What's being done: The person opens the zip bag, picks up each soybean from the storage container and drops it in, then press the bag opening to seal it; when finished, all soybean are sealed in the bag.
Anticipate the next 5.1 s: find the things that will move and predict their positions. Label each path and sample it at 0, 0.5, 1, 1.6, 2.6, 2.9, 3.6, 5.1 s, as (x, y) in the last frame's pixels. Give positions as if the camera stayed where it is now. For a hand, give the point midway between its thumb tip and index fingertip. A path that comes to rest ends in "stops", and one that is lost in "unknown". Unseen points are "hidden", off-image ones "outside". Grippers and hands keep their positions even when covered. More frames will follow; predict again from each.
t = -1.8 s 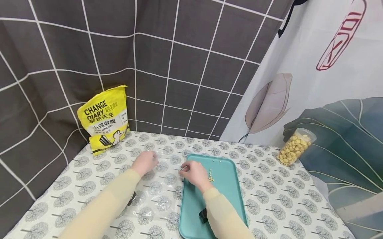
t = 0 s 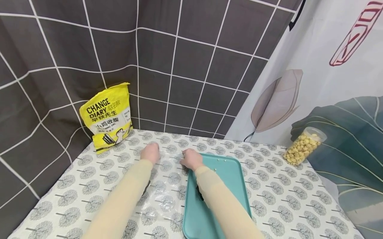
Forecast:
left hand: (160, 153) (160, 150) (164, 148) (179, 160) (190, 169) (189, 180) (188, 184) (172, 180)
right hand: (184, 159) (185, 162) (188, 156) (182, 168) (187, 179) (189, 181) (188, 186) (199, 190)

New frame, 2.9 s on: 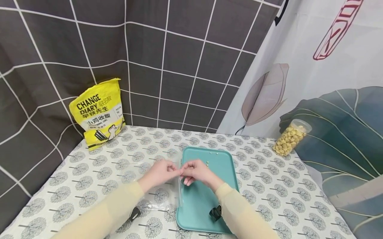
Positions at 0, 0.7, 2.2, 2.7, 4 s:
clear plastic zip bag: (154, 189) (156, 189) (160, 182) (163, 181) (164, 182)
left hand: (181, 173) (180, 177) (165, 174) (161, 172) (164, 173)
right hand: (181, 174) (181, 179) (192, 182) (194, 183) (208, 177)

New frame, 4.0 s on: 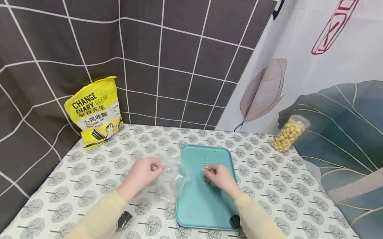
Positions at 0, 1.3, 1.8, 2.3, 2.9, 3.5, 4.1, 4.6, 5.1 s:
soybean: hidden (208, 178) (200, 178) (189, 179) (184, 181) hidden hidden hidden hidden
left hand: (163, 171) (165, 172) (166, 173) (169, 173) stops
right hand: (207, 174) (211, 180) (202, 180) (191, 182) (187, 184) (193, 183) (207, 185) (223, 200) (235, 224)

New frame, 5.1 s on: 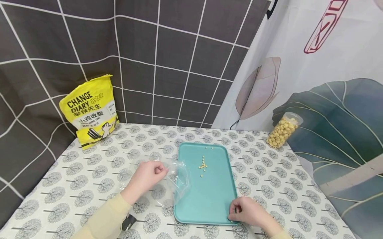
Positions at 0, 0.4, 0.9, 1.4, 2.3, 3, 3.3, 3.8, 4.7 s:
soybean: (231, 220) (231, 221) (229, 216) (221, 198) (195, 182) (187, 181) hidden hidden hidden
right hand: (232, 219) (234, 223) (234, 218) (224, 201) (197, 183) (189, 184) (193, 181) (203, 175) (204, 178)

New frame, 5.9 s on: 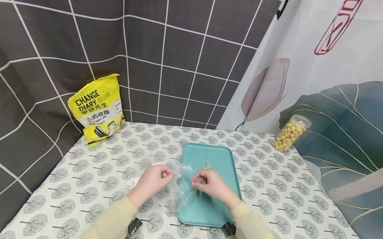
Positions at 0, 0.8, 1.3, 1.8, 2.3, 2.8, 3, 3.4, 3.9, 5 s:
soybean: hidden hidden hidden hidden hidden (209, 172) (209, 172) (209, 173) (198, 178) hidden
right hand: (195, 186) (196, 184) (206, 180) (212, 177) (211, 172) (213, 172) (212, 173) (212, 173) (201, 180) (199, 179)

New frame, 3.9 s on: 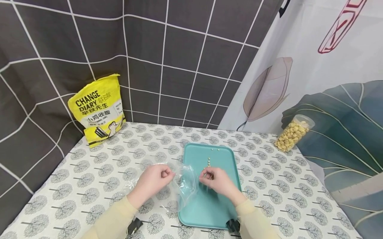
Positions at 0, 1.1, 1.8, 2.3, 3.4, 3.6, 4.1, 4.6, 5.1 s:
soybean: hidden hidden hidden (212, 168) (212, 168) (211, 167) (208, 169) (194, 181) (191, 182)
right hand: (202, 181) (200, 180) (212, 172) (218, 169) (215, 169) (215, 169) (211, 172) (197, 183) (194, 184)

